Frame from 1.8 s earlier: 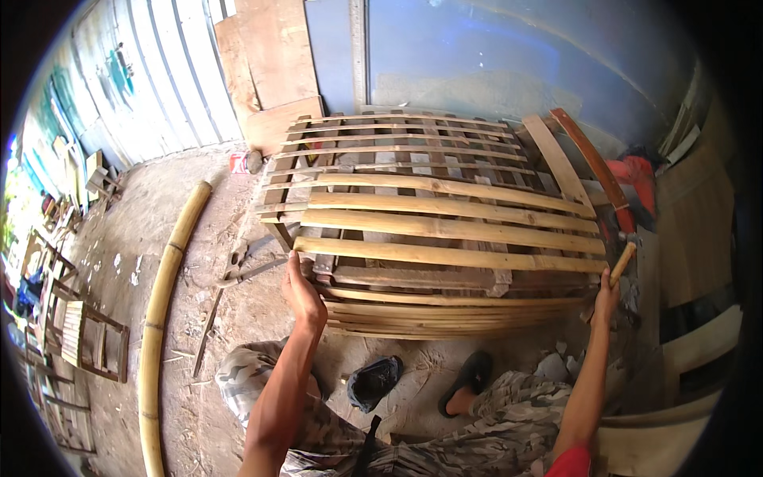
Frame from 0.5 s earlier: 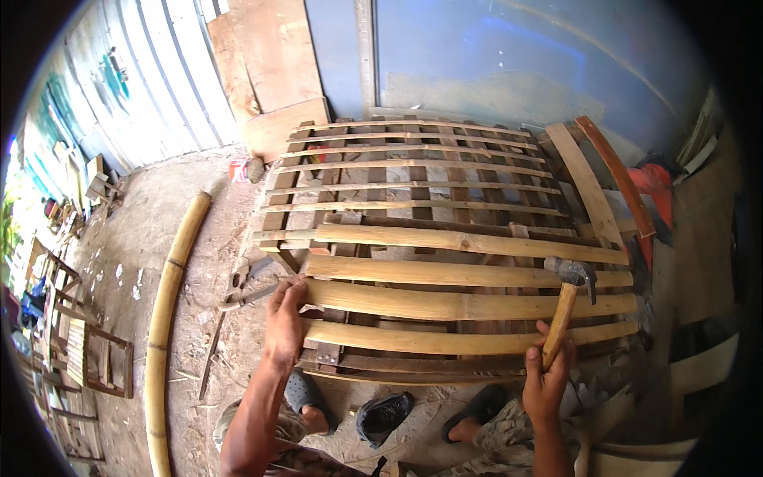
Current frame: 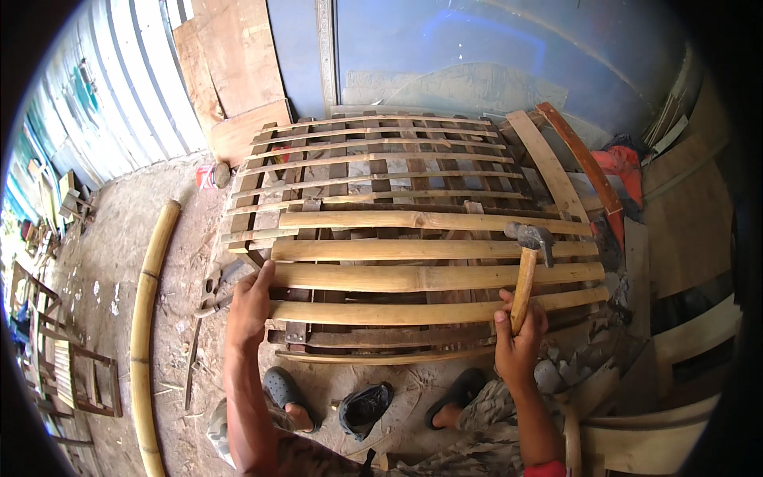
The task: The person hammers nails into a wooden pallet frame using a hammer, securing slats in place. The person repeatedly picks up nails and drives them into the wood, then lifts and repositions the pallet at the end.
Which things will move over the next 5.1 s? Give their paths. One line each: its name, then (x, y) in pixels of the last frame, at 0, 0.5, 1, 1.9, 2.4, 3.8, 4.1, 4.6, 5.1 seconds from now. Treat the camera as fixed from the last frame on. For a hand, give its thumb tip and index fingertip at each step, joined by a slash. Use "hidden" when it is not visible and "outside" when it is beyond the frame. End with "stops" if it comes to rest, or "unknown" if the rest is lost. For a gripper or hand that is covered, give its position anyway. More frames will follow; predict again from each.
claw hammer with wooden handle: (525, 279) (519, 278) (516, 279) (517, 282) (524, 277) (527, 298) (546, 291) (539, 293) (525, 300)
left hand: (271, 262)/(285, 272) (273, 264)/(287, 268) (264, 258)/(281, 267) (266, 272)/(278, 271) (265, 273)/(280, 271) (272, 273)/(287, 271) (275, 278)/(287, 272) (275, 275)/(288, 269) (276, 272)/(289, 268)
right hand: (499, 315)/(506, 305) (495, 314)/(505, 295) (494, 314)/(505, 295) (495, 317)/(507, 295) (508, 319)/(514, 306) (519, 331)/(523, 342) (533, 330)/(537, 334) (532, 327)/(538, 342) (522, 330)/(528, 349)

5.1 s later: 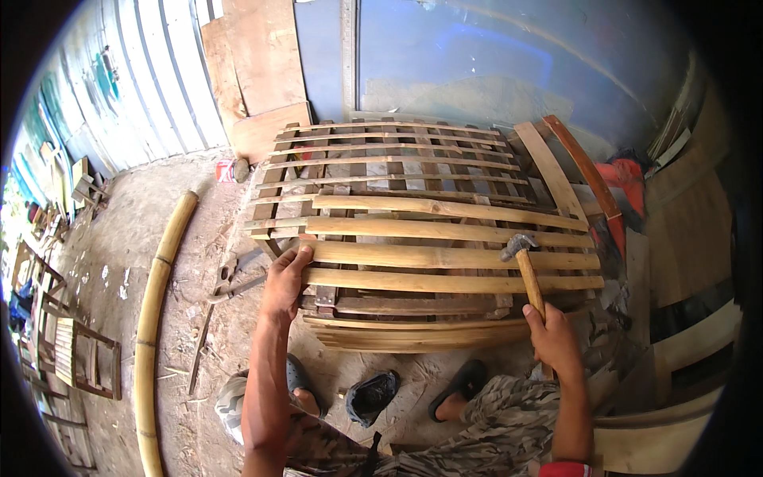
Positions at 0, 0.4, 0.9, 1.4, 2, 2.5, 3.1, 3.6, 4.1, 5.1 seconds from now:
claw hammer with wooden handle: (529, 280) (485, 255) (503, 261) (516, 235) (521, 230) (522, 232) (526, 232) (525, 228) (526, 227) (529, 221)
narrow bamboo slat: (449, 231) (444, 230) (443, 238) (447, 238) (438, 241) (442, 244) (442, 244) (445, 244) (443, 245) (446, 238)
left hand: (307, 246)/(318, 245) (319, 217)/(322, 227) (314, 228)/(321, 240) (304, 232)/(313, 239) (314, 232)/(309, 213) (313, 238)/(314, 202) (315, 231)/(309, 205) (312, 224)/(321, 238) (308, 224)/(319, 234) (316, 219)/(314, 240)
right hand: (527, 306)/(532, 327) (483, 285)/(499, 302) (497, 287)/(499, 306) (512, 259)/(517, 276) (514, 253)/(519, 271) (515, 252)/(519, 271) (517, 251)/(520, 270) (517, 248)/(517, 267) (517, 247)/(518, 267) (519, 242)/(519, 260)

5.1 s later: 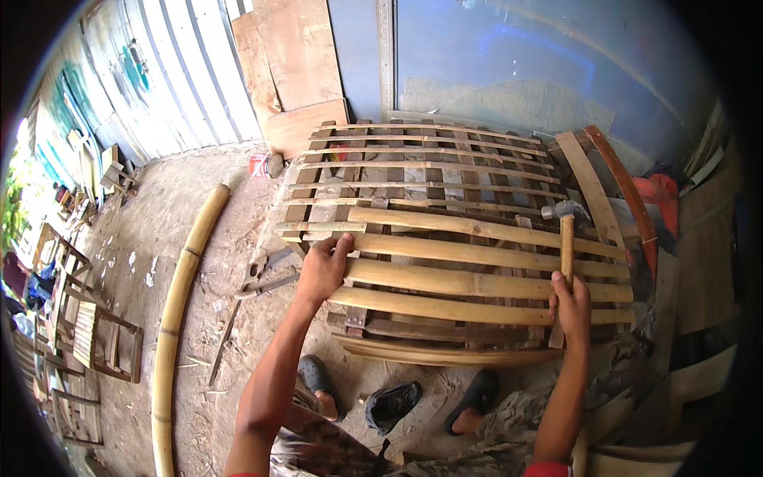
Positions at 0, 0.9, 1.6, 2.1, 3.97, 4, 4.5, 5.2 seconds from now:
claw hammer with wooden handle: (568, 248) (562, 309) (591, 330) (499, 365) (417, 412) (417, 412) (419, 407) (418, 405)
left hand: (349, 233)/(346, 252) (346, 240)/(347, 258) (343, 239)/(365, 244) (286, 262)/(309, 263) (389, 400)/(387, 398) (388, 401)/(386, 399) (396, 398)/(398, 399) (386, 395)/(387, 398)
right hand: (556, 270)/(554, 288) (551, 341)/(558, 355) (560, 334)/(562, 338) (477, 383)/(484, 377) (418, 425)/(432, 427) (417, 424)/(431, 427) (418, 417)/(433, 420) (418, 418)/(433, 420)

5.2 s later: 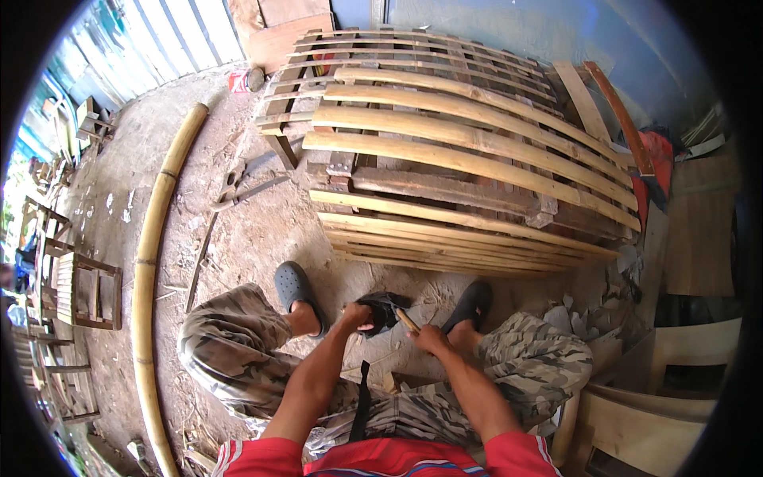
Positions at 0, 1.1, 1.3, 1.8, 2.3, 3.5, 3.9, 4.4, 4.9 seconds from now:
claw hammer with wooden handle: (405, 320) (415, 308) (416, 290) (427, 279) (427, 272) (396, 101) (401, 105) stops
small metal nail: hidden hidden hidden hidden hidden (336, 131) (345, 138) stops
left hand: (370, 308)/(372, 311) (379, 300)/(384, 299) (401, 294)/(405, 293) (413, 291)/(416, 293) (419, 299)/(422, 290) (339, 139)/(337, 136) (338, 146)/(341, 136) (346, 149)/(345, 141) (347, 146)/(344, 140)
right hand: (406, 333)/(421, 337) (420, 333)/(434, 325) (414, 316)/(429, 308) (418, 303)/(430, 296) (426, 299)/(437, 290) (397, 152)/(410, 139) stops

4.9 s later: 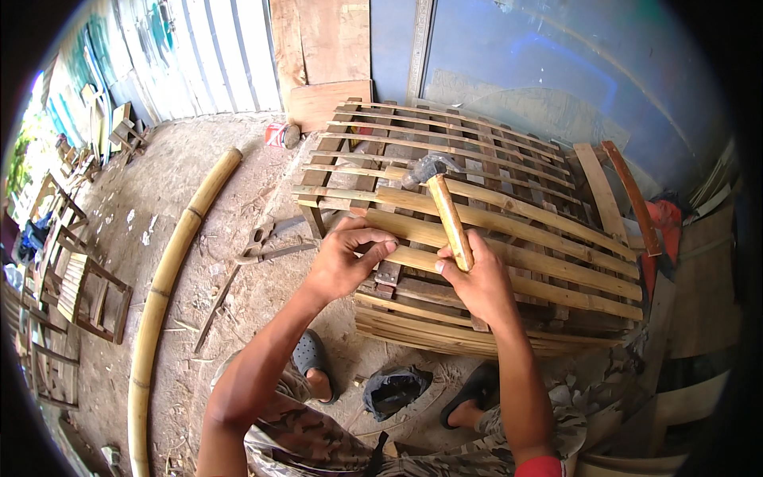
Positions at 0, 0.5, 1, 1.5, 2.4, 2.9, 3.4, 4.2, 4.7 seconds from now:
claw hammer with wooden handle: (448, 218) (458, 221) (450, 253) (442, 256) (452, 247) (457, 243) (444, 252) (453, 234) (445, 242)
left hand: (394, 250)/(391, 242) (395, 250)/(394, 241) (397, 251)/(395, 239) (396, 251)/(395, 240) (396, 252)/(395, 240) (394, 251)/(392, 241) (391, 251)/(391, 239) (376, 226)/(380, 252) (381, 227)/(372, 266)
right hand: (440, 262)/(453, 252) (449, 267)/(458, 254) (459, 299)/(472, 296) (456, 303)/(472, 298) (458, 296)/(472, 286) (457, 292)/(471, 286) (452, 299)/(468, 295) (460, 287)/(473, 282) (456, 292)/(467, 282)

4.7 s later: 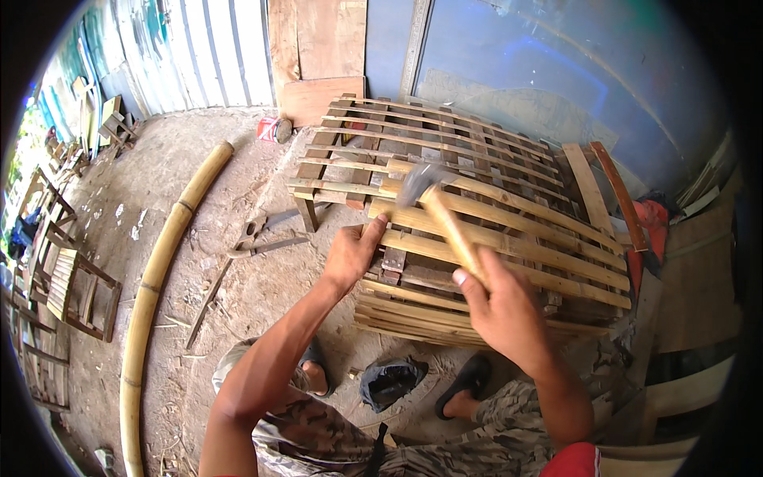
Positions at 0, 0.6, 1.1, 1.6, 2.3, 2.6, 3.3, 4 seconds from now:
claw hammer with wooden handle: (451, 229) (462, 215) (460, 225) (447, 245) (472, 216) (472, 228) (454, 251) (457, 241)
right hand: (462, 275)/(471, 267) (470, 262)/(482, 259) (461, 274)/(473, 270) (461, 288)/(474, 281) (468, 271)/(479, 264) (469, 274)/(482, 276) (459, 288)/(477, 292) (453, 289)/(467, 284)

